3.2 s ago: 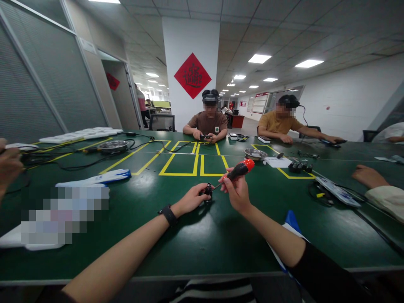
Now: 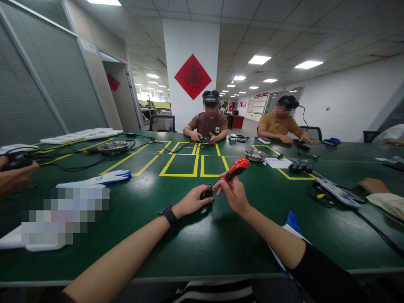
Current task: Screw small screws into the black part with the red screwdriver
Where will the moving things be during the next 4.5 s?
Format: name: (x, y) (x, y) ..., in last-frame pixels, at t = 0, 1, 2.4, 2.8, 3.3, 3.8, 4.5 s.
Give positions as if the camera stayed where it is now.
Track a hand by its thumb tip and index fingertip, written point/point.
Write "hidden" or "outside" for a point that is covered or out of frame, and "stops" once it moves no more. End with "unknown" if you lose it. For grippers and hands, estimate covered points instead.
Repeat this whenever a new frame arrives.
right hand: (222, 182)/(221, 178) (224, 179)/(228, 169) (222, 182)/(222, 176) (224, 183)/(224, 175) (221, 183)/(223, 177) (223, 181)/(225, 173) (226, 178)/(227, 174)

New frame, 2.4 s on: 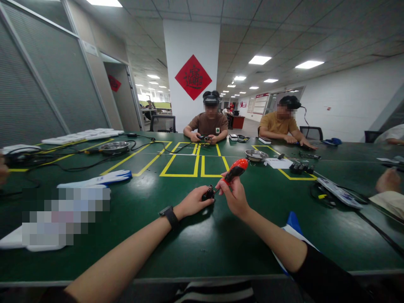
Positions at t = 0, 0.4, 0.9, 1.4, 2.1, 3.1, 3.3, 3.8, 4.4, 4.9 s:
right hand: (222, 183)/(222, 176) (224, 183)/(224, 175) (221, 183)/(223, 177) (223, 181)/(225, 173) (226, 178)/(228, 174) (221, 185)/(218, 183) (220, 187)/(217, 190) (222, 184)/(219, 183) (222, 184)/(220, 183) (224, 183)/(222, 171)

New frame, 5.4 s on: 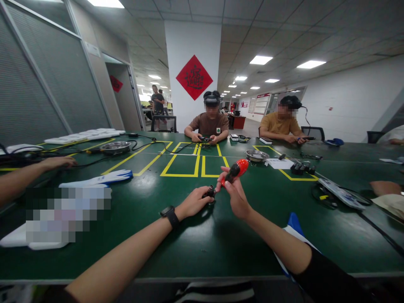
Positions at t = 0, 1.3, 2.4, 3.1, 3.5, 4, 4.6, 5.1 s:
red and black screwdriver: (232, 173) (231, 174) (254, 176) (260, 177) (253, 182) (253, 182) (250, 183) (249, 182)
small black part: (210, 194) (210, 195) (210, 195) (210, 193) (189, 174) (151, 168) (146, 171) (147, 174)
left hand: (213, 198)/(214, 199) (213, 199)/(214, 199) (213, 199)/(217, 195) (215, 201)/(212, 196) (192, 175)/(194, 178) (157, 170)/(151, 171) (142, 169)/(144, 172) (146, 166)/(148, 169)
right hand: (226, 181)/(224, 173) (223, 182)/(223, 171) (242, 173)/(238, 179) (254, 170)/(249, 175) (247, 176)/(244, 180) (245, 177)/(243, 180) stops

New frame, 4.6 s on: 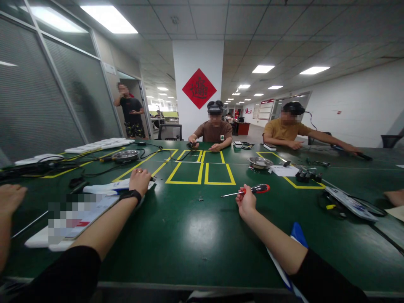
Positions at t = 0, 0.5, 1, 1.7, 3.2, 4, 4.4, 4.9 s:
red and black screwdriver: (251, 191) (249, 190) (249, 190) (248, 190) (237, 188) (228, 202) (225, 207) (225, 207)
small black part: (151, 178) (152, 181) (155, 176) (222, 204) (219, 210) stops
small metal screw: (201, 199) (201, 199) (201, 199) (201, 199) (203, 198) (215, 197) (213, 199) (212, 200)
left hand: (148, 177)/(150, 180) (152, 174)/(154, 177) (155, 174)/(158, 175) (227, 212)/(229, 206) (204, 195)/(201, 194) (214, 198)/(215, 198) (212, 199)/(214, 204) (212, 199)/(213, 208)
right hand: (244, 185)/(242, 189) (243, 185)/(241, 188) (243, 185)/(241, 188) (238, 184)/(239, 187) (233, 185)/(234, 186) (226, 201)/(222, 201) (223, 195)/(219, 191) (216, 203)/(213, 200)

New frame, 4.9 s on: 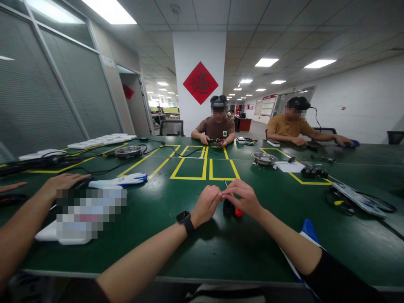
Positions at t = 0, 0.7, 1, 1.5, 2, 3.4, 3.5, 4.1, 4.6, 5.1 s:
red and black screwdriver: (234, 203) (234, 203) (234, 203) (234, 203) (234, 203) (230, 200) (231, 186) (253, 177) (247, 182) (245, 182)
small black part: (227, 207) (223, 200) (220, 199) stops
small metal screw: (222, 194) (232, 182) (228, 188) (224, 197) (223, 197) hidden hidden hidden hidden hidden
left hand: (221, 194)/(222, 203) (229, 207)/(227, 197) (226, 208)/(225, 197) (225, 206)/(218, 199) (226, 206)/(216, 199) (226, 205)/(218, 200) (227, 206)/(218, 200) (227, 205)/(226, 197) (228, 206)/(224, 199) (227, 202)/(227, 199)
right hand: (226, 198)/(223, 195) (235, 183)/(234, 184) (231, 190)/(230, 191) (226, 200)/(229, 201) (224, 199)/(227, 202) (234, 198)/(227, 196) (233, 189)/(229, 184) (244, 182)/(242, 180) (237, 186)/(236, 184) (232, 186)/(234, 180)

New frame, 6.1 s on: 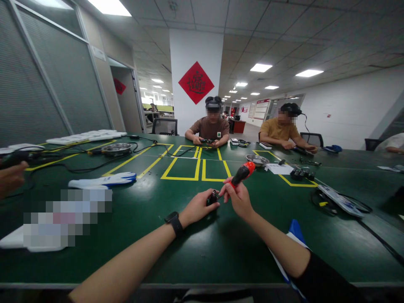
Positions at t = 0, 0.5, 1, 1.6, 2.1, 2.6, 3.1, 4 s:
left hand: (219, 205)/(219, 199) (217, 205)/(219, 201) (216, 204)/(220, 200) (216, 204)/(219, 200) (217, 205)/(219, 200) (217, 204)/(219, 201) (217, 205)/(219, 200) (215, 199)/(216, 187)
right hand: (227, 185)/(225, 183) (229, 184)/(227, 183) (230, 181)/(226, 177) (233, 178)/(232, 172) (230, 181)/(232, 175) (227, 183)/(229, 178) stops

